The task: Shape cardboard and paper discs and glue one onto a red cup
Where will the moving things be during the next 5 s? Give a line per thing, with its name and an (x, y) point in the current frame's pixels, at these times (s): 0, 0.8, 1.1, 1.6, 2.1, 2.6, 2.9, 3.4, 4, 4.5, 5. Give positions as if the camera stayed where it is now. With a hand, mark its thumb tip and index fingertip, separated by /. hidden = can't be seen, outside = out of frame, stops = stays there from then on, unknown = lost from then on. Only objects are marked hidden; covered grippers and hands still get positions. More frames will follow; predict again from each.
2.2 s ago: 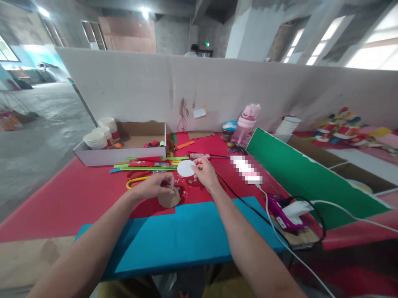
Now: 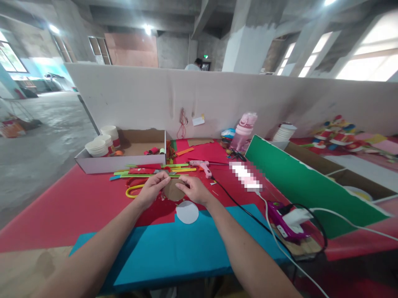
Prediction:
brown cardboard disc with white backing: (174, 190) (173, 193) (175, 194) (178, 193) (180, 181) (177, 186) (177, 187) (177, 188) (180, 184) (177, 186) (179, 182)
right hand: (176, 185)/(180, 189) (174, 188)/(180, 192) (174, 185)/(178, 189) (176, 183)/(178, 188) (178, 181)/(175, 175) (175, 187)/(173, 182) (174, 186)/(172, 183) (176, 188)/(176, 185) (178, 183)/(176, 179) (175, 185)/(173, 182) (178, 180)/(175, 175)

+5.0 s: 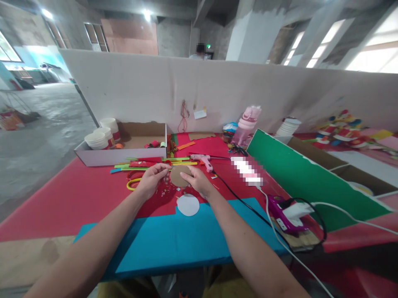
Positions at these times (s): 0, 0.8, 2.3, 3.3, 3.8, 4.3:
brown cardboard disc with white backing: (180, 175) (179, 174) (188, 171) (177, 180) (181, 181) (180, 184)
left hand: (170, 169)/(171, 170) (170, 169)/(168, 171) (170, 171)/(168, 176) (170, 171)/(166, 177) (173, 173)/(173, 177) (174, 176)/(169, 181)
right hand: (179, 174)/(176, 168) (179, 172)/(175, 168) (188, 168)/(183, 164) (177, 177)/(172, 172) (179, 179)/(175, 175) (177, 181)/(174, 179)

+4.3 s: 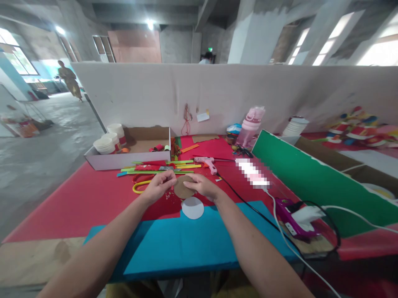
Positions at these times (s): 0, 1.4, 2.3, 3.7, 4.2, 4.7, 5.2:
brown cardboard disc with white backing: (184, 187) (177, 176) (178, 174) (175, 171) stops
left hand: (178, 179)/(174, 184) (178, 172)/(179, 171) (176, 170)/(182, 177) (174, 170)/(175, 172) (173, 168)/(174, 173) (177, 171)/(175, 173) (176, 170)/(176, 174)
right hand: (181, 184)/(178, 182) (184, 172)/(187, 180) (189, 166)/(187, 178) (185, 170)/(185, 179) (181, 172)/(181, 180) stops

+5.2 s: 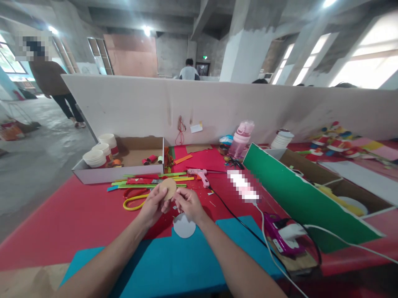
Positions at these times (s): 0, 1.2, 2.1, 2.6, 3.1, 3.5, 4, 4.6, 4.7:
brown cardboard disc with white backing: (168, 189) (165, 187) (169, 192) (170, 199) (161, 188) (164, 190) stops
left hand: (168, 189)/(168, 191) (169, 187)/(167, 186) (170, 190)/(169, 191) (170, 198)/(174, 193) (160, 187)/(161, 186) (166, 189)/(166, 185) stops
right hand: (174, 193)/(175, 201) (173, 194)/(175, 195) (177, 201)/(180, 200) (177, 211)/(180, 208) (177, 195)/(181, 198) (173, 192)/(176, 196) (172, 195)/(175, 202) (176, 192)/(174, 200) (183, 185)/(181, 192)

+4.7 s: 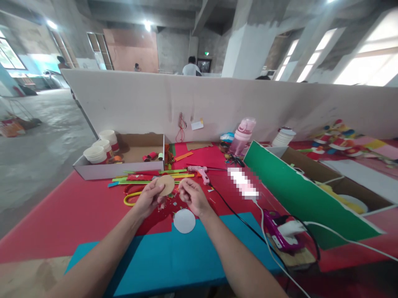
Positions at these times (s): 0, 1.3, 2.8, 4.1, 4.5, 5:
brown cardboard disc with white backing: (164, 185) (163, 183) (167, 187) (167, 189) (165, 191) (162, 196)
left hand: (165, 185)/(167, 181) (165, 183)/(165, 181) (169, 186)/(169, 186) (170, 188)/(170, 183) (168, 190)/(170, 187) (164, 195)/(167, 196)
right hand: (183, 182)/(181, 188) (175, 190)/(177, 196) (174, 192)/(181, 198) (171, 189)/(178, 198) (172, 192)/(174, 204) (169, 202)/(173, 214)

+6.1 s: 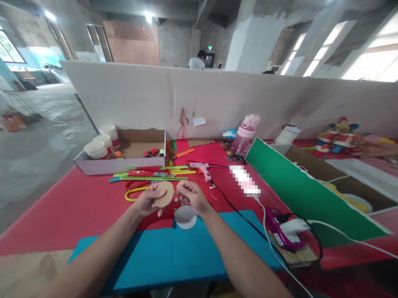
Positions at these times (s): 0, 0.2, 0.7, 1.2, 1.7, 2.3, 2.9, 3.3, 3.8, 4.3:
brown cardboard disc with white backing: (163, 194) (165, 193) (166, 198) (166, 185) (170, 185) (167, 183) (172, 182) (171, 186) stops
left hand: (165, 192)/(169, 192) (167, 192)/(171, 191) (169, 196)/(172, 196) (171, 183)/(171, 185) (172, 184)/(174, 186) (166, 184)/(171, 179) (163, 176)/(168, 176) (170, 184)/(170, 181) (170, 182)/(169, 185) (169, 183)/(169, 187)
right hand: (178, 186)/(179, 194) (178, 184)/(178, 194) (176, 191)/(182, 200) (174, 185)/(178, 195) (179, 182)/(182, 192) (181, 178)/(176, 185) (178, 184)/(179, 184) (174, 188)/(175, 187) (172, 188)/(170, 191) (176, 184)/(173, 187)

